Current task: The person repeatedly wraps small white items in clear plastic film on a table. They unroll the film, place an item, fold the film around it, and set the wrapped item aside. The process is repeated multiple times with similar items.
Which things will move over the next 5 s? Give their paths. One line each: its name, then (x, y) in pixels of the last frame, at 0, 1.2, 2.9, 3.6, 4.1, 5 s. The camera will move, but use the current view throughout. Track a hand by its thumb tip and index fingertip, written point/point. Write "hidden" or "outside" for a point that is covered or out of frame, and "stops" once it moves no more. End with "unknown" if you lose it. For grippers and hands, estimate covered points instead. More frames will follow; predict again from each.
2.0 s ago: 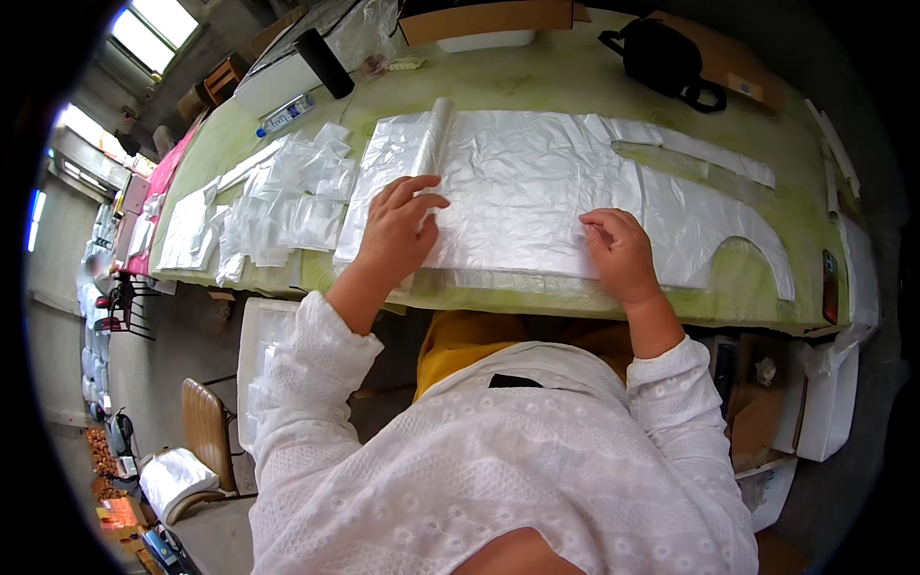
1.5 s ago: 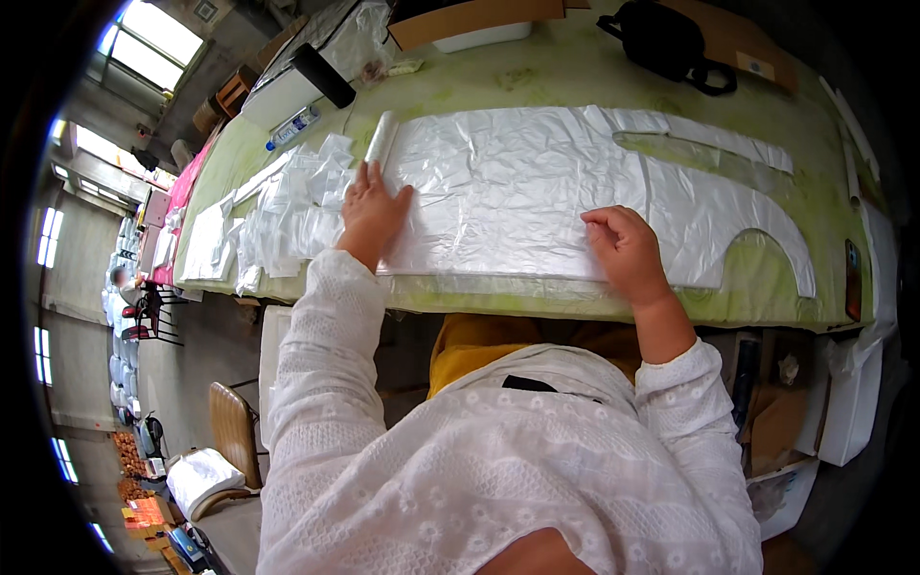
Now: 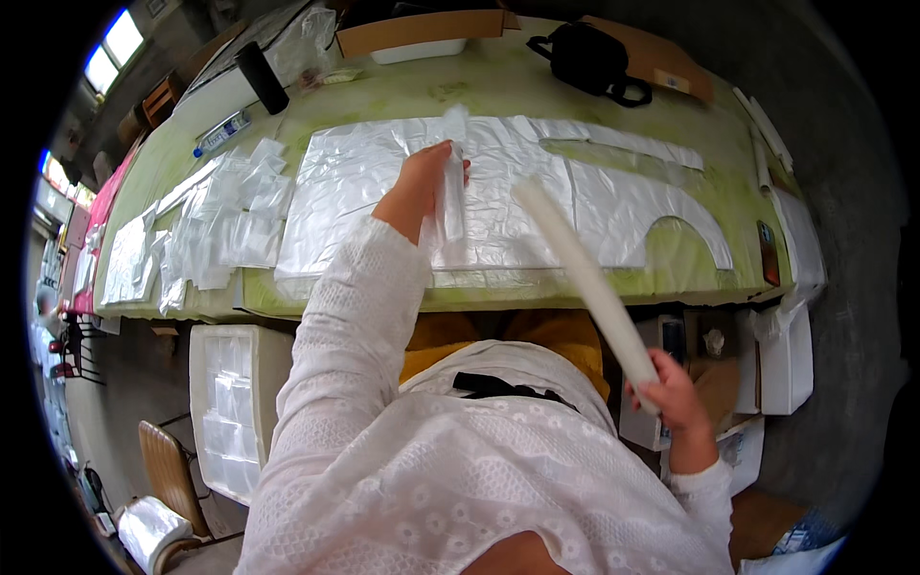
white rolling tube: (589, 285) (561, 189) stops
thin white plastic apron: (451, 187) (478, 225) (495, 264) (476, 219) (481, 217) (488, 255)
left hand: (450, 146)/(455, 148) (482, 237)/(486, 205) (468, 270)/(474, 229) (463, 249)/(457, 227) (473, 250)/(482, 218) (477, 281)/(488, 243)
right hand: (638, 384)/(633, 355) (503, 300)/(485, 273) (508, 263)/(503, 259) (479, 240)/(498, 214) (486, 241)/(493, 227) (519, 273)/(510, 251)

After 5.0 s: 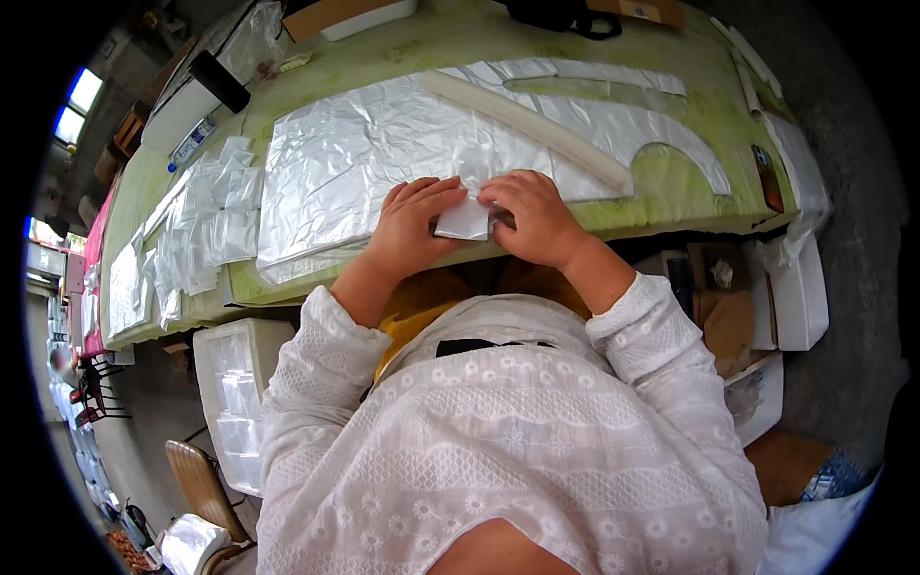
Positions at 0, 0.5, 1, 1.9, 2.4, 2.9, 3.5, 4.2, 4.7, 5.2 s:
white rolling tube: (529, 125) (529, 125) (529, 125) (529, 125) (529, 125) (529, 125) (529, 125) (529, 125) (529, 125) (509, 115)
thin white plastic apron: (464, 206) (468, 179) (470, 164) (469, 172) (470, 265) (457, 265) (460, 269) (338, 236) (251, 187) (234, 188)
left hand: (458, 234)/(463, 194) (457, 191)/(449, 190) (452, 179)/(441, 184) (468, 290)/(468, 272) (446, 249)/(475, 243) (433, 250)/(463, 244) (438, 250)/(466, 243) (320, 234)/(317, 217) (241, 185)/(243, 170) (245, 199)/(250, 189)
right hand: (500, 219)/(487, 198) (485, 200)/(492, 187) (491, 178)/(501, 180) (491, 182)/(486, 150) (500, 296)/(506, 253) (493, 286)/(494, 261) (496, 277)/(504, 270) (500, 284)/(502, 277) (495, 285)/(495, 279) (579, 185)/(576, 161)

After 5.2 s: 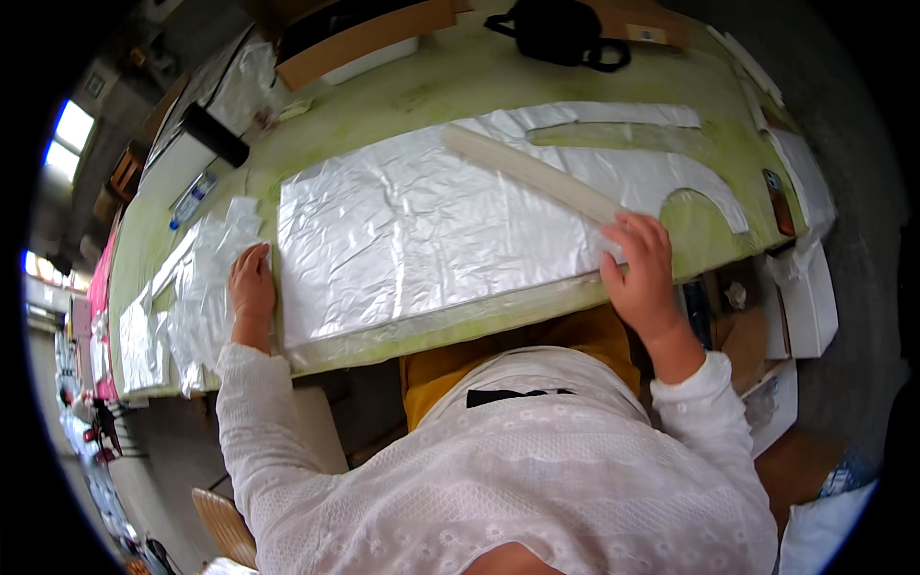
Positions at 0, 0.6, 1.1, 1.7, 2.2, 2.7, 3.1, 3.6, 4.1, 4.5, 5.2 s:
white rolling tube: (539, 175) (540, 202) (535, 209) (535, 209) (535, 209) (535, 209) (535, 209) (511, 223) (480, 225) stops
thin white plastic apron: (474, 216) (474, 216) (545, 198) (548, 191) (563, 178) (492, 214) (489, 215) (467, 223) (440, 219) (451, 203) (388, 223)
left hand: (260, 259)/(264, 248) (366, 218)/(371, 197) (634, 251)/(632, 232) (626, 220)/(619, 220) (616, 178)/(590, 155) (409, 217)/(376, 190) (506, 227)/(498, 193) (510, 204)/(504, 168) (499, 252)/(501, 229) (495, 256)/(497, 241) (501, 260)/(498, 242)
right hand: (614, 252)/(612, 230) (563, 299)/(576, 254) (668, 255)/(665, 252) (660, 259)/(664, 249) (616, 217)/(605, 189) (635, 191)/(637, 175) (640, 192)/(639, 182) (521, 307)/(517, 286) (504, 220)/(492, 187) (584, 116)/(612, 98) (532, 191)/(527, 154)

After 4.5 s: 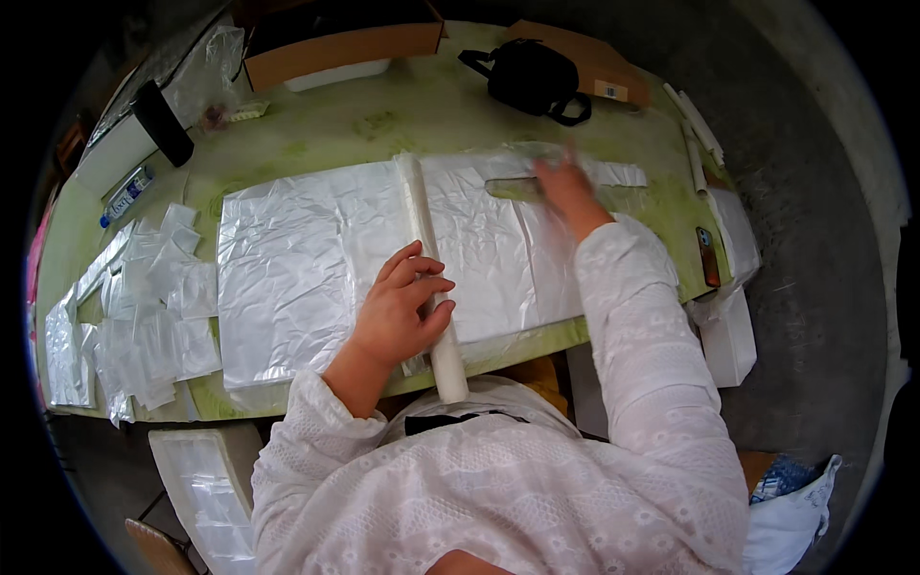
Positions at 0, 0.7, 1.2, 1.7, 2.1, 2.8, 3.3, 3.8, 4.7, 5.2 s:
white rolling tube: (430, 270) (429, 274) (426, 276) (423, 279) (412, 287) (358, 285) (270, 264) (227, 257) (417, 297) (525, 356)
thin white plastic apron: (402, 247) (357, 278) (357, 278) (357, 278) (357, 278) (330, 287) (273, 257) (235, 236) (402, 263) (374, 224)
left hand: (445, 305)/(448, 290) (450, 309)/(449, 292) (442, 302)/(440, 284) (442, 321)/(432, 293) (437, 301)/(447, 282) (374, 336)/(399, 299) (300, 303)/(272, 261) (256, 277)/(211, 248) (409, 244)/(352, 214) (359, 196)/(343, 176)
right hand: (534, 165)/(563, 148) (477, 236)/(476, 199) (436, 267)/(427, 226) (446, 192)/(470, 150) (399, 337)/(385, 319) (417, 340)/(410, 329) (417, 329)/(415, 320) (419, 325)/(417, 318) (451, 385)/(434, 355) (598, 432)/(581, 404)

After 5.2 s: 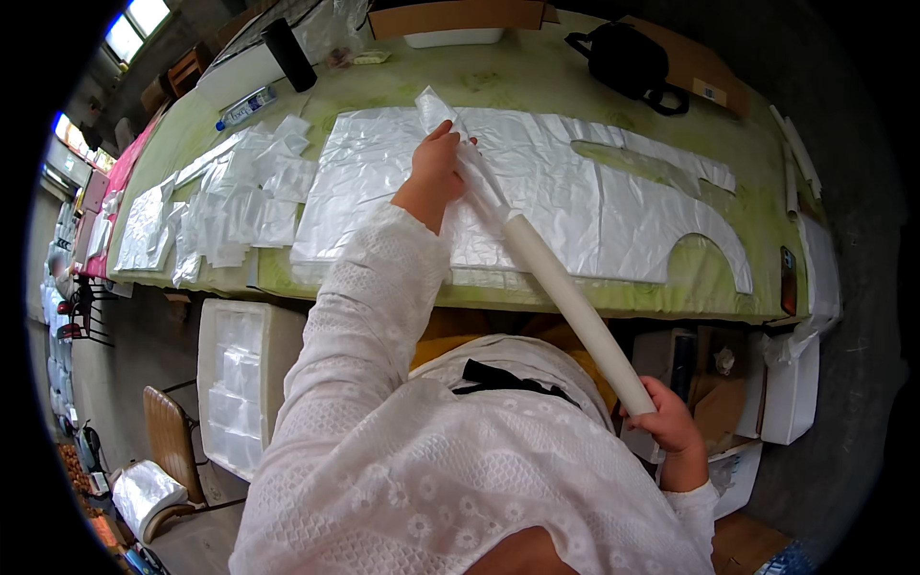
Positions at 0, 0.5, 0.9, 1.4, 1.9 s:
white rolling tube: (578, 312) (536, 202) (567, 185) (574, 204) (574, 204)
thin white plastic apron: (463, 158) (458, 235) (492, 255) (491, 265) (493, 276)
left hand: (455, 137)/(445, 121) (478, 198)/(480, 191) (489, 301)/(497, 296) (462, 378)/(489, 368) (505, 222)/(508, 186)
right hand: (631, 418)/(624, 386) (598, 267)/(604, 237) (617, 254)/(625, 211) (511, 302)/(490, 259) (500, 354)/(478, 341)

